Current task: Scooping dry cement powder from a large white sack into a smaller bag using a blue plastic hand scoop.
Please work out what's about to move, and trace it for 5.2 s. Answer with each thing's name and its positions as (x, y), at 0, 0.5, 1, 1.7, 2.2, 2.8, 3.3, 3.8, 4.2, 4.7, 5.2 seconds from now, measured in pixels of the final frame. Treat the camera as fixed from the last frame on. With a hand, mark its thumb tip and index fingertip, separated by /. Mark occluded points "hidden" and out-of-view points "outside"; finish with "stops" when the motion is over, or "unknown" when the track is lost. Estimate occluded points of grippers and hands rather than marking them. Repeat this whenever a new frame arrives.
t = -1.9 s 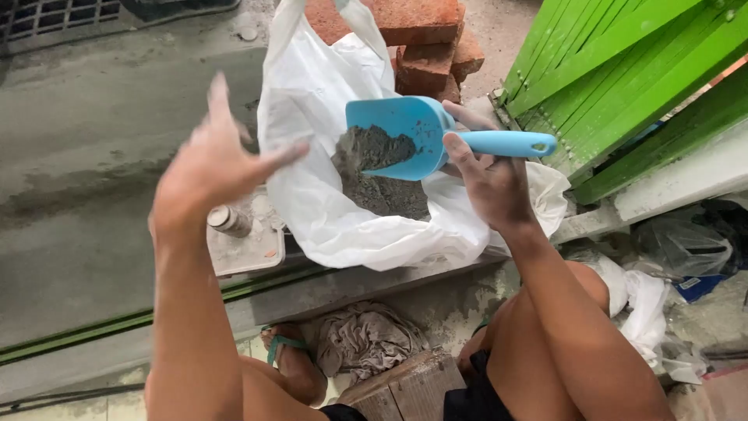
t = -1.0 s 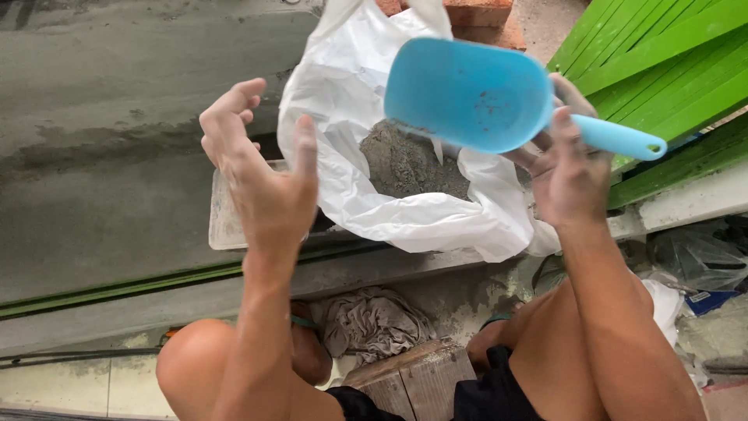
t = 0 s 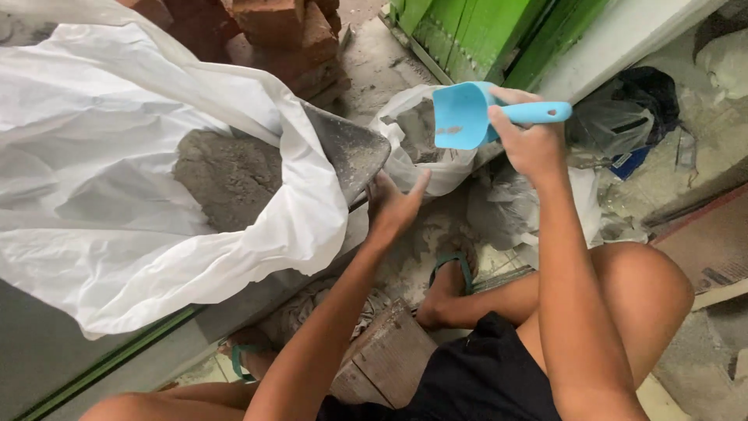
blue plastic scoop: (477, 115) (457, 145) (443, 152) (479, 131) (521, 74) (283, 116) (245, 141) (210, 160) (215, 192) (190, 188) (204, 191)
large white plastic bag: (169, 181) (169, 181) (169, 181) (169, 181) (169, 181) (154, 185) (128, 215) (101, 220) (116, 210) (120, 205) (121, 206)
small white cement bag: (418, 143) (422, 139) (422, 129) (421, 148) (394, 181) stops
left hand: (432, 171)/(381, 167) (389, 164)/(400, 157) (401, 161)/(408, 154) (419, 173)/(397, 148) (437, 321)/(450, 308) (279, 267)/(309, 247) outside outside/(20, 232) outside/(34, 230) outside/(27, 220) outside/(22, 215)
right hand: (490, 107)/(493, 88) (466, 139)/(466, 126) (459, 144)/(459, 138) (519, 129)/(511, 123) (597, 69)/(566, 70) (335, 79)/(316, 62) (262, 115)/(258, 75) (233, 142)/(210, 106) (229, 199)/(203, 152) (221, 227)/(177, 201) (230, 218)/(189, 191)

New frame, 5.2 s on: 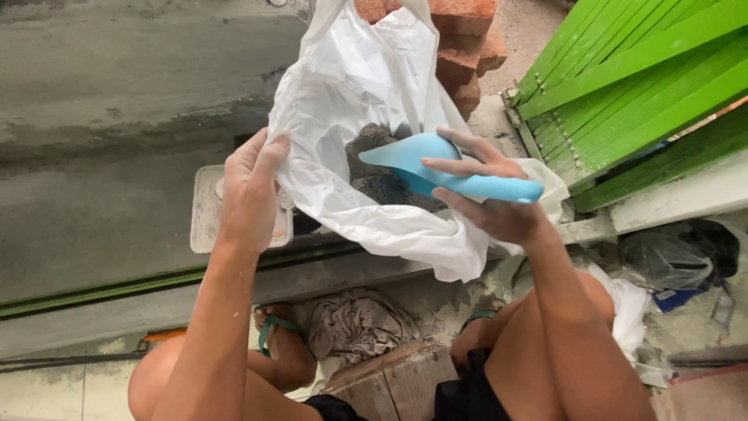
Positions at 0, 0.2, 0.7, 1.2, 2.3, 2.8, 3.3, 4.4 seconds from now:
blue plastic scoop: (430, 166) (432, 156) (411, 155) (428, 177) (543, 182) (542, 180) (532, 192) (618, 194)
large white plastic bag: (372, 152) (375, 134) (367, 139) (381, 135) stops
small white cement bag: (545, 193) (545, 193) (545, 193) (545, 193) (515, 192) (521, 196) (530, 194) (534, 212)
left hand: (286, 138)/(313, 129) (285, 134)/(314, 129) (282, 135)/(305, 130) (293, 123)/(308, 139) (522, 200)/(502, 197) (493, 218)/(492, 228) (508, 199)/(509, 218) (563, 372)/(570, 324)
right hand: (432, 193)/(425, 161) (435, 186)/(430, 156) (418, 186)/(400, 170) (423, 204)/(417, 180) (537, 181)/(546, 174) (534, 186)/(537, 172) (544, 186)/(546, 188) (673, 209)/(652, 206)

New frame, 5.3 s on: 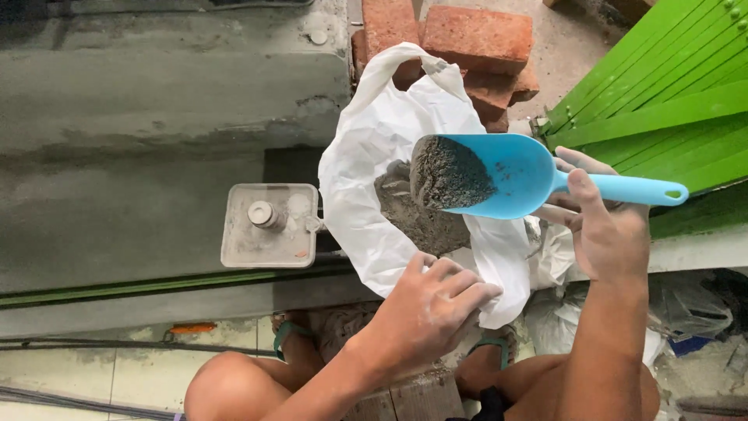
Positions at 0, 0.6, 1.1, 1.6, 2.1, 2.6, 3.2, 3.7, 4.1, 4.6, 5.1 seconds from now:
blue plastic scoop: (514, 178) (511, 172) (482, 179) (453, 217) (465, 227) (644, 234) (564, 257) (564, 232) (569, 241) (567, 247) (557, 249)
small white cement bag: (552, 251) (552, 251) (552, 251) (552, 251) (552, 251) (552, 251) (552, 235) (534, 242) (543, 242) (557, 242) (547, 239)
left hand: (478, 307)/(493, 292) (347, 203)/(305, 164) (345, 194)/(333, 147) (335, 191)/(329, 152) (317, 211)/(306, 169) (415, 299)/(433, 311) (538, 278)/(529, 236) (498, 281)/(496, 265) (523, 282)/(517, 261) (541, 294)/(539, 275) (538, 285)/(533, 268)
right hand: (576, 171)/(563, 154) (555, 175)/(555, 154) (503, 211)/(506, 182) (453, 239)/(436, 208) (453, 257)/(448, 224) (723, 282)/(707, 228) (567, 255)/(577, 238) (552, 242)/(559, 225) (585, 244)/(590, 232) (579, 241)/(581, 237) (578, 248)/(574, 246)

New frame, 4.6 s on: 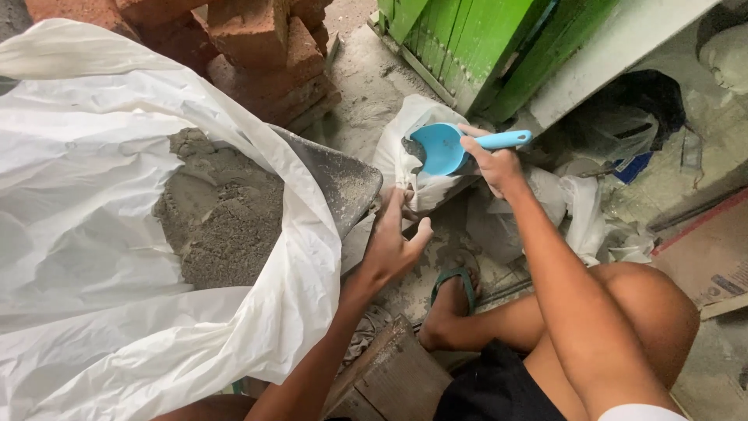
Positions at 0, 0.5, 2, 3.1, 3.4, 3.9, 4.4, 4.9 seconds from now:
blue plastic scoop: (450, 147) (432, 159) (326, 140) (148, 244) (184, 237) (187, 266) (357, 78) (521, 124)
large white plastic bag: (164, 222) (164, 222) (107, 242) (14, 400) (136, 263) (140, 260) (182, 239) (182, 239)
small white cement bag: (421, 154) (413, 154) (413, 199) stops
left hand: (429, 222)/(419, 202) (424, 212)/(412, 196) (283, 342)/(281, 317) outside outside/(3, 317) outside outside (442, 215)/(418, 174)
right hand: (456, 135)/(460, 128) (447, 148)/(450, 144) (413, 89)/(376, 119) (174, 267)/(132, 214) (199, 255)/(150, 217) (231, 288)/(184, 279) (449, 70)/outside (544, 108)/(544, 78)

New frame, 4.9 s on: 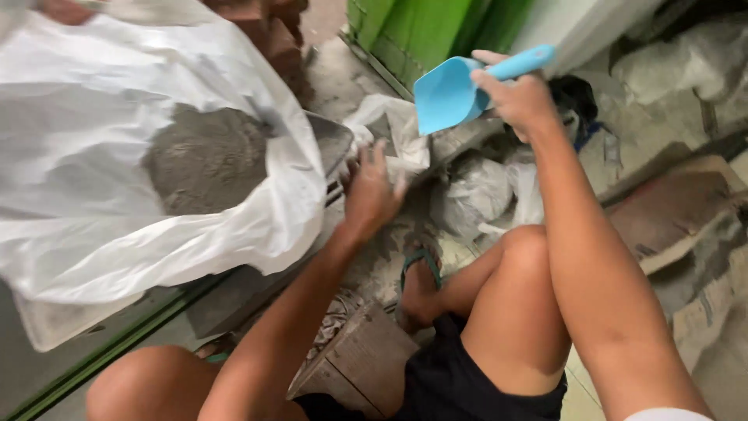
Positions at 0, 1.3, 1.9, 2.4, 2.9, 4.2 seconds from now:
blue plastic scoop: (462, 90) (399, 125) (407, 130) (408, 137) (435, 123) (287, 90)
small white cement bag: (389, 134) (374, 139) (368, 110) (363, 99) (368, 111) (357, 173)
left hand: (403, 174)/(382, 140) (370, 162)/(373, 163) (377, 128)/(389, 130) (382, 118)/(394, 119) (366, 129)/(359, 123) (242, 286)/(200, 206)
right hand: (477, 73)/(477, 54) (406, 115)/(405, 105) (413, 116)/(413, 113) (412, 130)/(408, 129) (472, 104)/(456, 104) (318, 55)/(310, 51)

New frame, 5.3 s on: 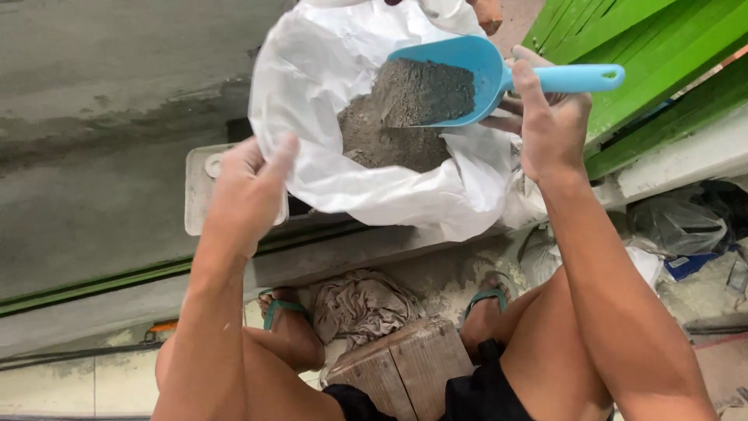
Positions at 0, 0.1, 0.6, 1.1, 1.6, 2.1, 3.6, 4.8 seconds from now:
blue plastic scoop: (467, 82) (465, 76) (442, 98) (462, 107) (460, 108) (550, 59) (531, 166) (553, 170)
large white plastic bag: (374, 123) (356, 122) (361, 103) (375, 109) (374, 102) (384, 116) stops
small white cement bag: (524, 199) (524, 199) (524, 199) (524, 199) (524, 199) (524, 199) (544, 158) (545, 163)
left hand: (293, 135)/(311, 162) (257, 117)/(278, 157) (440, 228)/(442, 134) (432, 210)/(423, 214) (441, 199)/(435, 202) (473, 228)/(490, 152) (528, 170)/(533, 150) (525, 177)/(523, 179)
right hand: (517, 67)/(515, 51) (511, 62)/(515, 45) (446, 128)/(448, 87) (475, 139)/(468, 112) (475, 135)/(467, 114) (653, 52)/(612, 36) (522, 181)/(520, 163) (546, 171)/(556, 152)

